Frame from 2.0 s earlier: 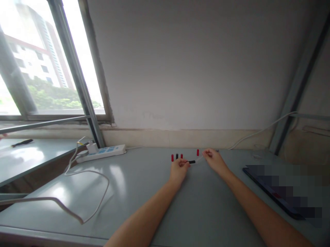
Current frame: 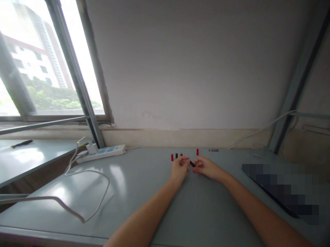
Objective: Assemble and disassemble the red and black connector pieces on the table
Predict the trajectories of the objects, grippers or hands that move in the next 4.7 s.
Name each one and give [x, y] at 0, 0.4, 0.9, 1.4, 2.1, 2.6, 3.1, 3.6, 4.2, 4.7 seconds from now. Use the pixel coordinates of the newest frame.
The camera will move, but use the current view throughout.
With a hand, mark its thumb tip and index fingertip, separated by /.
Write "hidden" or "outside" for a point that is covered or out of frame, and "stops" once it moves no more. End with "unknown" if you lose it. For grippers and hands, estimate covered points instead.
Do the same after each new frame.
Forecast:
small black connector piece: [192, 164] [191, 159] [188, 157] stops
small red connector piece: [197, 152] [197, 152] [197, 152] [197, 152] [198, 152] [195, 156] [196, 170] [193, 164] [194, 160] [194, 163]
left hand: [189, 160]/[190, 158] [184, 154]/[186, 155] [179, 155]/[180, 157] [190, 164]/[191, 167] [193, 168]/[194, 171] [193, 167]/[194, 171] [193, 169]/[196, 168] [189, 164]/[191, 162] [190, 160]/[191, 159] [191, 164]/[193, 162]
right hand: [192, 170]/[194, 167] [192, 165]/[192, 165] [188, 162]/[186, 162] [191, 162]/[190, 161] [196, 156]/[200, 154] [195, 160]/[195, 161] [196, 173]/[195, 175] [196, 165]/[193, 167] [199, 163]/[196, 163] [196, 166]/[193, 162]

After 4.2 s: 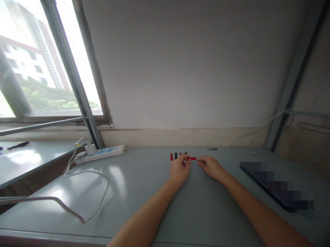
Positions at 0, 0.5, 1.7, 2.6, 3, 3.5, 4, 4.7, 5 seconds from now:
left hand: [189, 159]/[190, 158] [190, 163]/[192, 161] [186, 165]/[186, 167] [184, 167]/[184, 170] [184, 167]/[183, 170] [184, 167]/[183, 170] [183, 166]/[183, 169] [183, 163]/[183, 165] [185, 160]/[185, 157]
right hand: [198, 162]/[195, 161] [195, 165]/[192, 160] [191, 161]/[190, 161] [195, 169]/[192, 164] [192, 171]/[190, 163] [189, 168]/[187, 162] [189, 168]/[188, 161] [202, 154]/[200, 155] [194, 155]/[196, 159]

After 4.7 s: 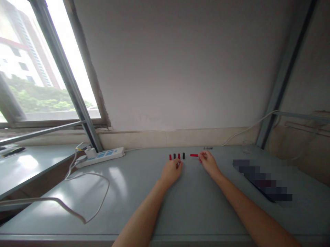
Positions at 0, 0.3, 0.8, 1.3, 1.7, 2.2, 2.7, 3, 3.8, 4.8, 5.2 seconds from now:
small red connector piece: [194, 155] [188, 160] [187, 161] [186, 162] [181, 160] [187, 168] [190, 164] [194, 154] [193, 151] stops
left hand: [181, 163]/[182, 164] [183, 160]/[183, 157] [184, 161]/[186, 161] [183, 160]/[185, 161] [179, 156]/[181, 157] [187, 164]/[188, 165] [187, 164]/[188, 164] [186, 167]/[187, 170] [191, 171]/[191, 175] stops
right hand: [199, 153]/[197, 154] [191, 155]/[193, 158] [189, 157]/[192, 160] [187, 161]/[188, 165] [189, 166]/[189, 167] [185, 168]/[186, 169] [189, 166]/[189, 167] [193, 156]/[193, 157] [192, 153]/[192, 153] [195, 154]/[194, 154] [196, 158]/[196, 159]

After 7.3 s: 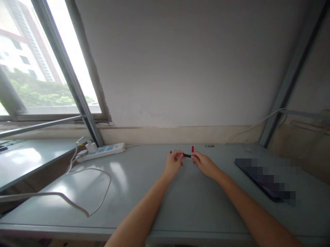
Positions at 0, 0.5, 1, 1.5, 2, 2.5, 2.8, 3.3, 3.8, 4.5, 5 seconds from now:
small black connector piece: [187, 156] [186, 155] [185, 154] [187, 154] [186, 155] [192, 159] [194, 157] [192, 150] stops
left hand: [182, 153]/[184, 152] [181, 154]/[183, 152] [188, 155]/[185, 154] [189, 155]/[188, 156] [186, 155]/[185, 158] [192, 162]/[192, 163] [193, 159]/[194, 159] [192, 151]/[191, 151] [191, 153]/[190, 152] [191, 163]/[190, 163] [178, 162]/[177, 164]
right hand: [192, 156]/[191, 160] [192, 157]/[191, 159] [191, 156]/[189, 155] [191, 159]/[188, 158] [193, 165]/[193, 164] [201, 159]/[201, 160] [202, 156]/[203, 159] [198, 153]/[197, 156] [196, 154]/[196, 155] [198, 157]/[196, 159] [181, 160]/[183, 157]

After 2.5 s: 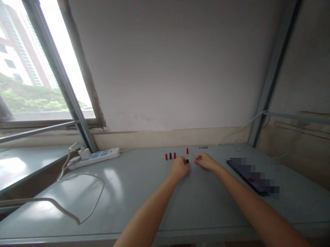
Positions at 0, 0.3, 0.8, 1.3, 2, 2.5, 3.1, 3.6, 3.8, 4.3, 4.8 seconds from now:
small black connector piece: [187, 161] [188, 159] [187, 152] stops
small red connector piece: [175, 156] [175, 156] [175, 156] [175, 156] [175, 156] [175, 156] [176, 157] [183, 162] stops
left hand: [187, 164]/[187, 164] [188, 161]/[189, 161] [187, 153]/[186, 153] [186, 155]/[186, 155] [186, 165]/[186, 165] [174, 164]/[172, 167] [175, 164]/[174, 166] [179, 160]/[181, 159] [181, 164]/[184, 161] stops
right hand: [195, 161]/[196, 162] [197, 158]/[198, 160] [193, 155]/[192, 157] [191, 156]/[191, 157] [192, 159]/[191, 161] [177, 163]/[178, 160] [176, 161]/[176, 161] [185, 165]/[184, 165] stops

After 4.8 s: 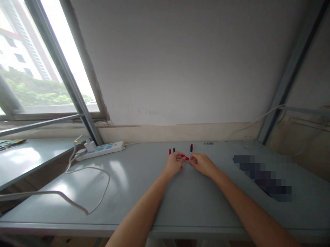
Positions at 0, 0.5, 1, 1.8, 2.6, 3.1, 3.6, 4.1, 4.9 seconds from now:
small red connector piece: [186, 158] [185, 157] [191, 159] [194, 153] stops
small black connector piece: [174, 150] [174, 150] [174, 150] [174, 150] [174, 150] [174, 150] [174, 150] [174, 152] [178, 157]
left hand: [185, 157]/[185, 157] [185, 156]/[185, 156] [192, 161]/[192, 160] [194, 155]/[192, 154] [194, 153]/[192, 152] [190, 163]/[187, 163] [175, 165]/[175, 169] [171, 163]/[171, 166] [175, 155]/[178, 154]
right hand: [189, 162]/[190, 162] [195, 161]/[195, 160] [200, 157]/[200, 159] [200, 155]/[199, 156] [198, 154]/[199, 154] [197, 159]/[195, 160] [177, 160]/[178, 156] [174, 156]/[175, 155] [180, 158]/[181, 159]

